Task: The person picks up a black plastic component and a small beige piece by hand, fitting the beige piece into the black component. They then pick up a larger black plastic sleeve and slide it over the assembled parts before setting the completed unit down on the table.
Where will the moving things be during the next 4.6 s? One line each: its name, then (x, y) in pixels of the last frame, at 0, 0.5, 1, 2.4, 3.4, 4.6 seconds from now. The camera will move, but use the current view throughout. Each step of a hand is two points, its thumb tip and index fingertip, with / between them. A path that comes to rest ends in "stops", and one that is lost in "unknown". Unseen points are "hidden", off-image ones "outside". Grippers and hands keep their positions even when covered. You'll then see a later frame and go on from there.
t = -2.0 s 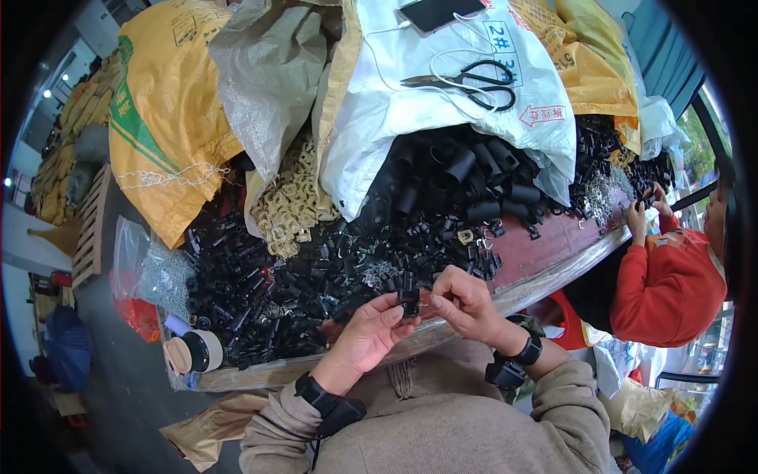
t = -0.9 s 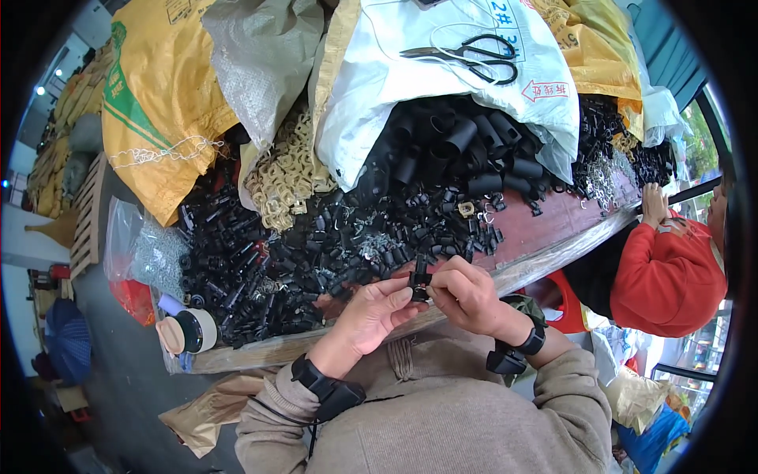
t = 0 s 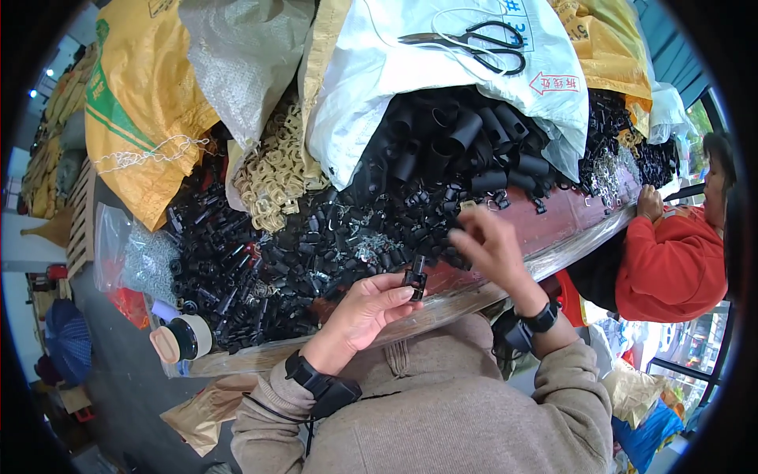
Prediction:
black plastic component: (416, 278) (412, 265) (413, 252) (421, 279) (418, 281) (427, 280)
small beige plastic piece: (468, 206) (442, 255) (428, 260) (432, 281) (418, 287) (427, 285)
left hand: (404, 291)/(414, 281) (403, 279)/(412, 265) (402, 267)/(413, 252) (410, 289)/(418, 278) (408, 287)/(420, 281) (419, 290)/(423, 274)
right hand: (452, 237)/(462, 228) (447, 244)/(447, 255) (436, 257)/(430, 250) (439, 275)/(442, 276) (492, 231)/(496, 226) (438, 289)/(435, 273)

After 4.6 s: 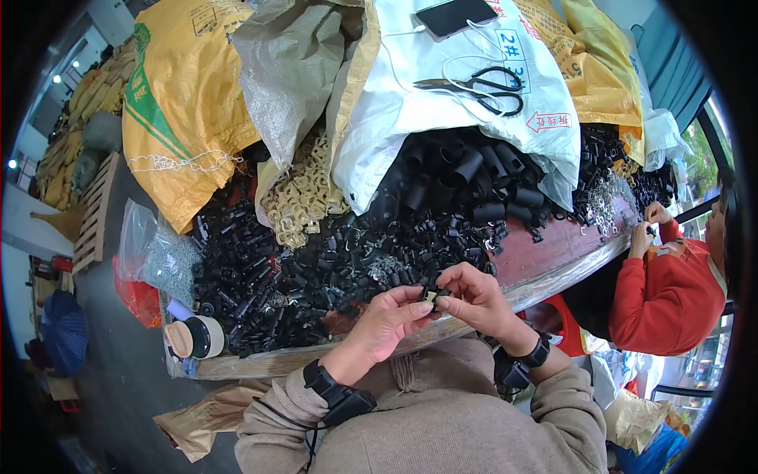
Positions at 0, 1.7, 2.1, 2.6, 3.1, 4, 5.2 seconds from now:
black plastic component: (431, 295) (405, 291) (427, 270) (425, 298) (424, 292) hidden hidden
small beige plastic piece: (431, 297) hidden (404, 274) (417, 297) hidden hidden hidden
black plastic sleeve: (488, 212) (535, 208) (473, 261) (445, 299) (441, 296) (444, 299) (450, 304)
left hand: (424, 304)/(428, 291) (396, 293)/(403, 285) (405, 275)/(409, 261) (420, 296)/(420, 289) (420, 290)/(421, 285) (429, 298)/(427, 270) (431, 300)/(430, 277)
right hand: (441, 302)/(439, 288) (514, 227)/(510, 208) (478, 262)/(459, 240) (433, 315)/(426, 277) (439, 298)/(423, 270) (467, 308)/(425, 255) (469, 291)/(434, 280)

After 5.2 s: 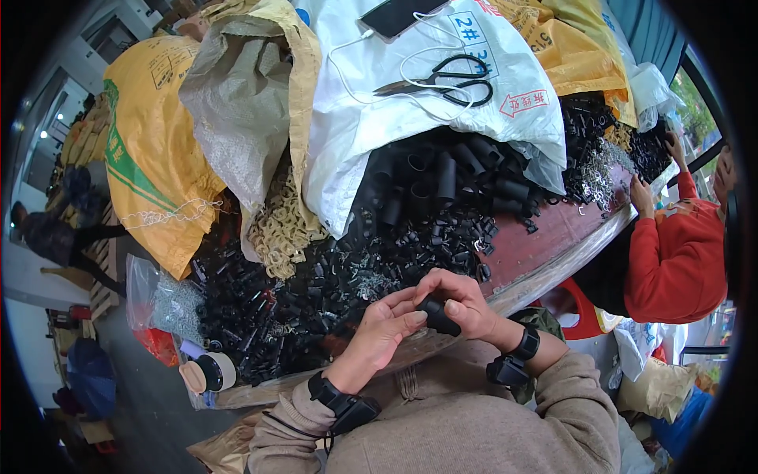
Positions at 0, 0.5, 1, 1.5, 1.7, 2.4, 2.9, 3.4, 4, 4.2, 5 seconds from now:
black plastic sleeve: (439, 316) (542, 348) hidden hidden hidden hidden hidden hidden hidden hidden hidden
black plastic component: hidden hidden hidden hidden hidden hidden (277, 318) (311, 348) (367, 308) (365, 302) (357, 316)
left hand: (421, 313)/(420, 289) (373, 311)/(375, 287) (297, 276)/(279, 258) (274, 295)/(260, 277) (263, 299)/(254, 281) (274, 292)/(261, 283) (283, 323)/(273, 319) (321, 358)/(319, 344) (377, 320)/(373, 287) (366, 313)/(366, 284) (377, 314)/(375, 309)
right hand: (451, 306)/(420, 295) (543, 337)/(529, 336) (524, 343)/(524, 333) (514, 351)/(495, 337) (470, 335)/(453, 309) (442, 328)/(433, 309) (366, 312)/(361, 302) (364, 300)/(364, 296) (391, 299)/(395, 302) (390, 299)/(393, 303) (383, 299)/(385, 305)

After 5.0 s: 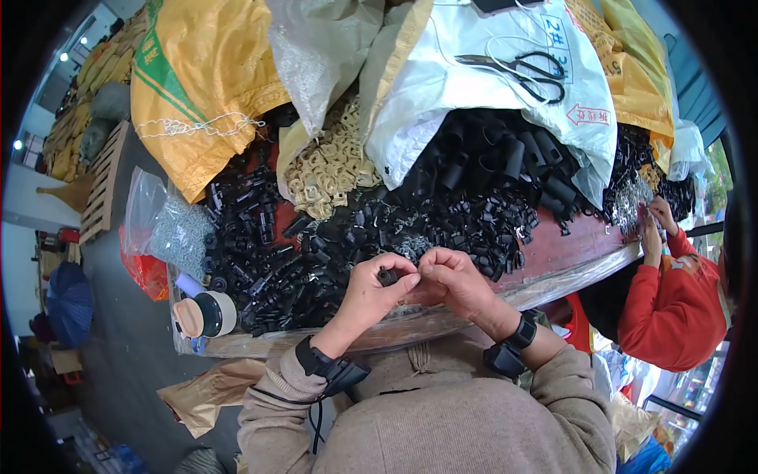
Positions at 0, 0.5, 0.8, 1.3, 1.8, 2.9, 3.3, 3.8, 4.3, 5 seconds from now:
black plastic component: (393, 277) (403, 290) (395, 287) (403, 284) (423, 288) (412, 292) (420, 293) (370, 286) (367, 283) (397, 263)
left hand: (416, 278)/(413, 272) (422, 286)/(421, 278) (415, 283)/(414, 277) (400, 274)/(411, 262) (414, 276)/(427, 270) (410, 295)/(425, 291) (409, 294)/(427, 286) (361, 291)/(380, 284) (357, 289)/(372, 282) (388, 274)/(401, 263)
right hand: (424, 264)/(424, 271) (431, 274)/(428, 280) (426, 272)/(425, 279) (425, 284)/(425, 286) (434, 296)/(436, 287) (423, 304)/(422, 300) (434, 304)/(431, 294) (420, 288)/(413, 275) (405, 275)/(406, 270) (419, 262)/(418, 271)

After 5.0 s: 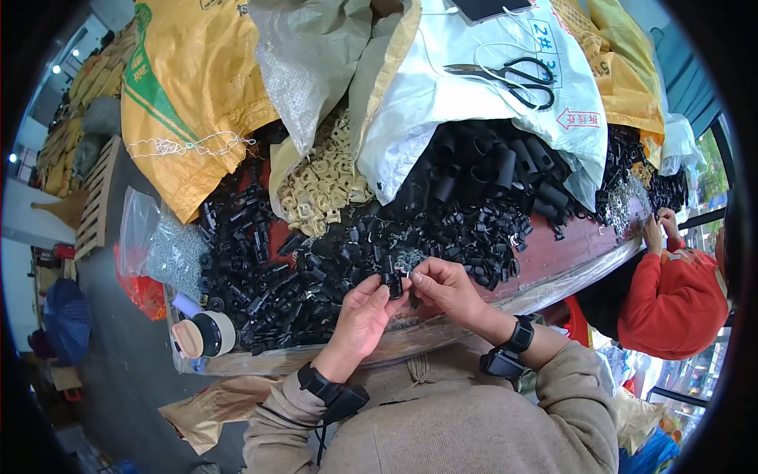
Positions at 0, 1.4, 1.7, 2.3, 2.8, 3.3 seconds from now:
black plastic component: (392, 277) (404, 277) (406, 289) (430, 288) (430, 298) (402, 298)
left hand: (383, 290)/(395, 277) (398, 289)/(408, 274) (393, 299)/(409, 285) (413, 294)/(423, 284) (418, 304)/(427, 299) (391, 305)/(405, 300)
right hand: (414, 275)/(413, 284) (425, 275)/(423, 278) (428, 287)/(425, 290) (441, 292)/(445, 291) (439, 307)/(445, 305) (407, 308)/(416, 302)

